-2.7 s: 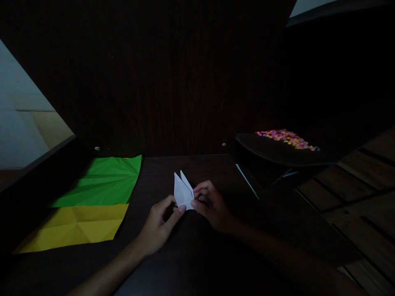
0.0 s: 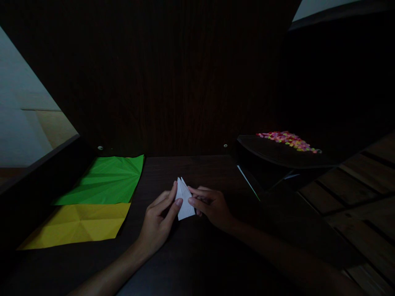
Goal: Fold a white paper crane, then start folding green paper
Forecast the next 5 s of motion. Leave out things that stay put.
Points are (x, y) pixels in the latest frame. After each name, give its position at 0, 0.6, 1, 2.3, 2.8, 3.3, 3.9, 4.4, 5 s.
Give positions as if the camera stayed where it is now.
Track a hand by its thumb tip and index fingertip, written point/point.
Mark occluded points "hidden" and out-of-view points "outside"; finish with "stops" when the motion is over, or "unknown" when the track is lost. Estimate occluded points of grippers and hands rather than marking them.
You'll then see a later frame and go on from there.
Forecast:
white paper crane: (184, 201) (184, 204) (188, 208) (184, 200) (181, 195) (183, 190) (184, 192) (184, 201) (186, 203)
left hand: (180, 201)/(180, 182) (181, 202)/(182, 185) (186, 207)/(184, 186) (191, 211)/(185, 196) (186, 204)/(174, 189) (183, 203)/(175, 189) (186, 206)/(181, 202) (180, 203)/(179, 206) (186, 207)/(174, 208)
right hand: (189, 201)/(184, 190) (190, 204)/(184, 194) (189, 202)/(189, 201) (188, 206)/(189, 194) (185, 213)/(187, 189) (188, 207)/(190, 191) (191, 203)/(190, 198) (194, 204)/(189, 203) (189, 205)/(197, 199)

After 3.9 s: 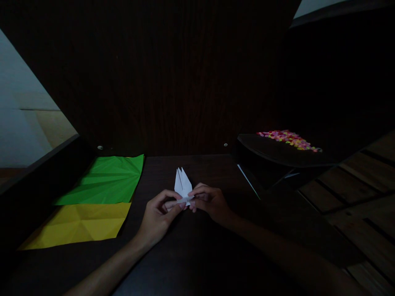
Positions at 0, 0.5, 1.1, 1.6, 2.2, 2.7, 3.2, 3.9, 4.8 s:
white paper crane: (184, 192) (185, 200) (186, 202) (185, 201) (182, 196) (185, 200) stops
left hand: (187, 205)/(181, 201) (181, 203)/(179, 206) (187, 206)/(174, 208) (186, 204)/(176, 206) (185, 205)/(188, 203) (189, 205)/(193, 201) (187, 203)/(191, 195) (188, 204)/(191, 196) (186, 201)/(192, 201)
right hand: (191, 202)/(190, 198) (194, 203)/(190, 202) (189, 204)/(197, 199) (191, 208)/(195, 195) (192, 206)/(185, 203) (190, 205)/(189, 195) (190, 202)/(187, 184) (187, 209)/(182, 193) (189, 202)/(185, 205)

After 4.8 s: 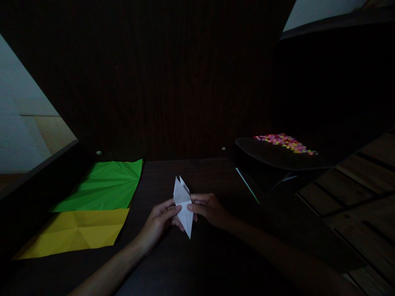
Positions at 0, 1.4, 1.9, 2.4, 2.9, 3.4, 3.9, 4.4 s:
white paper crane: (184, 206) (185, 205) (184, 203) (184, 202) (184, 203) (187, 207) (182, 211) (170, 197)
left hand: (184, 206)/(190, 206) (178, 205)/(186, 200) (183, 205)/(179, 189) (184, 206)/(188, 203) (183, 207)/(188, 206) (184, 207)/(188, 217) (189, 214)/(186, 229) (173, 196)/(173, 218)
right hand: (187, 207)/(184, 210) (192, 202)/(186, 203) (187, 207)/(183, 199) (187, 203)/(189, 198) (188, 201)/(192, 209) (189, 202)/(195, 211) (186, 208)/(186, 208) (187, 203)/(192, 213)

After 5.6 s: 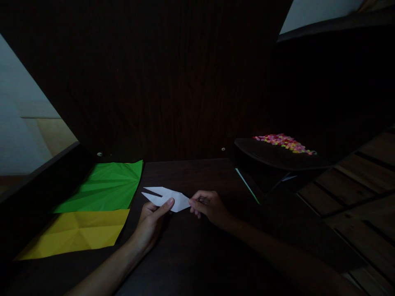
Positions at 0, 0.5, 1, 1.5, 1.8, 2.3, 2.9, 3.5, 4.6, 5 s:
white paper crane: (170, 200) (179, 209) (185, 223) (186, 213) stops
left hand: (175, 200)/(175, 209) (183, 211)/(184, 213) (187, 220)/(189, 224) (185, 212)/(188, 217) (184, 211)/(187, 220) (184, 208)/(190, 206) (183, 210)/(187, 196) (188, 216)/(186, 194) (191, 215)/(191, 203) (192, 218)/(191, 201)
right hand: (188, 202)/(191, 207) (187, 209)/(189, 212) (187, 218)/(195, 221) (190, 206)/(196, 214) (191, 209)/(196, 217) (191, 203)/(194, 211) (191, 206)/(196, 211) (191, 206)/(197, 212) (187, 212)/(193, 213) (187, 211)/(194, 214)

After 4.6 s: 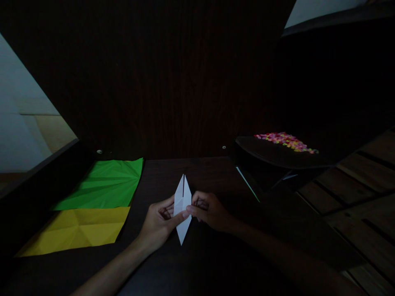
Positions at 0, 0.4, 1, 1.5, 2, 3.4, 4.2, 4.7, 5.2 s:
left hand: (192, 213)/(192, 200) (192, 216)/(191, 199) (192, 218)/(196, 220) (193, 217)/(195, 218) (184, 202)/(190, 212) (179, 199)/(187, 210) (189, 215)/(190, 202) (186, 212)/(191, 200) (187, 207)/(186, 205)
right hand: (187, 209)/(193, 211) (188, 209)/(194, 212) (187, 207)/(193, 212) (187, 206)/(192, 211) (188, 200)/(192, 210) (189, 204)/(193, 206) (191, 201)/(194, 204) (189, 210)/(191, 205) (201, 191)/(197, 198)

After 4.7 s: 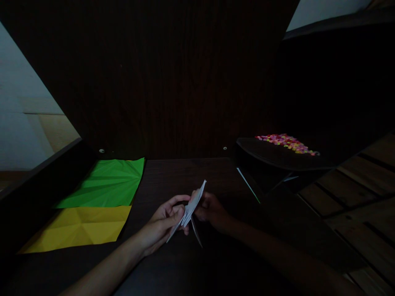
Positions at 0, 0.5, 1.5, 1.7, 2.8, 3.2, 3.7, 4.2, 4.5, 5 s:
left hand: (187, 212)/(192, 200) (188, 207)/(187, 205) (188, 210)/(186, 206) (188, 210)/(188, 207) (189, 210)/(189, 213) (189, 210)/(188, 214) (189, 210)/(189, 214) (189, 210)/(193, 208) stops
right hand: (190, 210)/(192, 205) (202, 191)/(198, 198) (199, 194)/(199, 202) (198, 193)/(197, 201) (194, 206)/(193, 203) (195, 207)/(191, 209) (191, 206)/(191, 210) (194, 202)/(203, 218) (200, 195)/(206, 222) (202, 198)/(207, 219)

